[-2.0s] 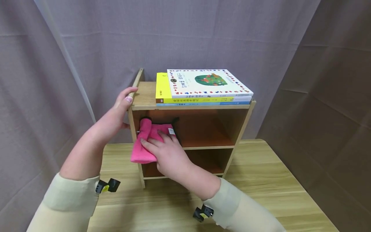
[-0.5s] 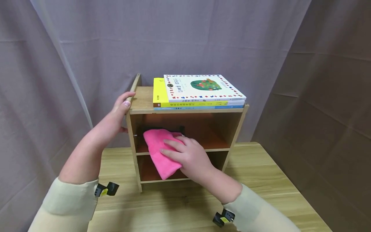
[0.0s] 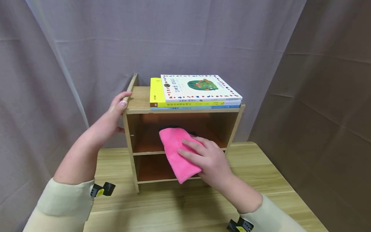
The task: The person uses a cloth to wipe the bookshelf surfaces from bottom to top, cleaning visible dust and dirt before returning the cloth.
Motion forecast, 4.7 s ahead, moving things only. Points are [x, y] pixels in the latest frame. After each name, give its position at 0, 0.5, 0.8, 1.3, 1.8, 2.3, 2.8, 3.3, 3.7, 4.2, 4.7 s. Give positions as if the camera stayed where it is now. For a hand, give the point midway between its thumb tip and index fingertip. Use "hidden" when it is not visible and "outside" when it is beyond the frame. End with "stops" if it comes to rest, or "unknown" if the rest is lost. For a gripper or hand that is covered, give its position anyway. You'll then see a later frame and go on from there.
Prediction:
pink cleaning cloth with black trim: [180, 153] [209, 146] [234, 135] [270, 115] [255, 116] [241, 118] [236, 123] [234, 129] [228, 144] [225, 152] [225, 152]
left hand: [137, 97] [137, 96] [137, 96] [137, 96] [137, 96] [137, 96] [136, 96] [136, 96] [137, 96] [136, 96] [129, 99]
right hand: [187, 156] [215, 150] [242, 139] [274, 117] [262, 118] [245, 124] [240, 130] [237, 138] [234, 151] [231, 158] [230, 158]

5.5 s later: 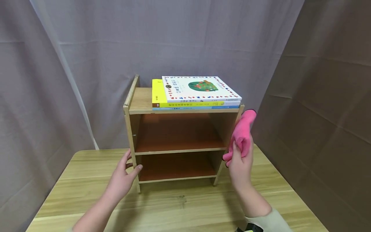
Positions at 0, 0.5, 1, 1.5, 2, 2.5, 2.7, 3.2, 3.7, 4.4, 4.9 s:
pink cleaning cloth with black trim: [241, 135] [241, 119] [237, 119] [224, 119] [198, 118] [183, 118] [175, 117] [154, 116] [140, 115] [140, 130] [143, 140]
right hand: [244, 134] [241, 121] [229, 124] [215, 126] [188, 128] [173, 130] [166, 130] [145, 130] [132, 131] [136, 143] [141, 154]

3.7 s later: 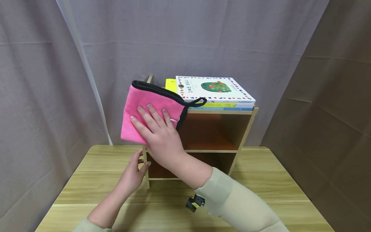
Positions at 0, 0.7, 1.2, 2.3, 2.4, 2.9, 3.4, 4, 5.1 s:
pink cleaning cloth with black trim: [152, 113] [152, 128] [154, 138] [156, 140] [155, 139] [142, 144] [143, 98] [145, 67] [151, 85]
right hand: [144, 128] [148, 140] [152, 151] [157, 153] [157, 152] [145, 160] [146, 118] [146, 80] [152, 96]

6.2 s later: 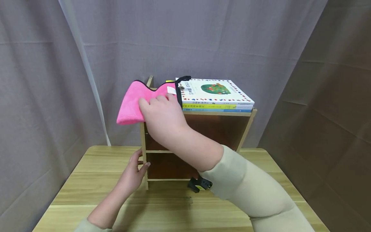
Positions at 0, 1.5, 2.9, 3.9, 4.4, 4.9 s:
pink cleaning cloth with black trim: [150, 102] [160, 145] [213, 186] [218, 198] [216, 206] [213, 210]
right hand: [153, 113] [164, 157] [218, 191] [228, 197] [225, 205] [218, 217]

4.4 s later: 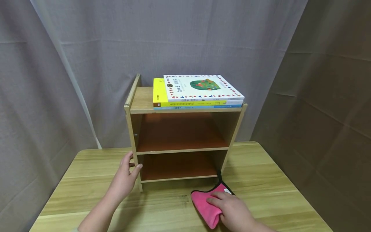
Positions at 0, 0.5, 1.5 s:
right hand: [220, 202] [213, 214] [207, 226]

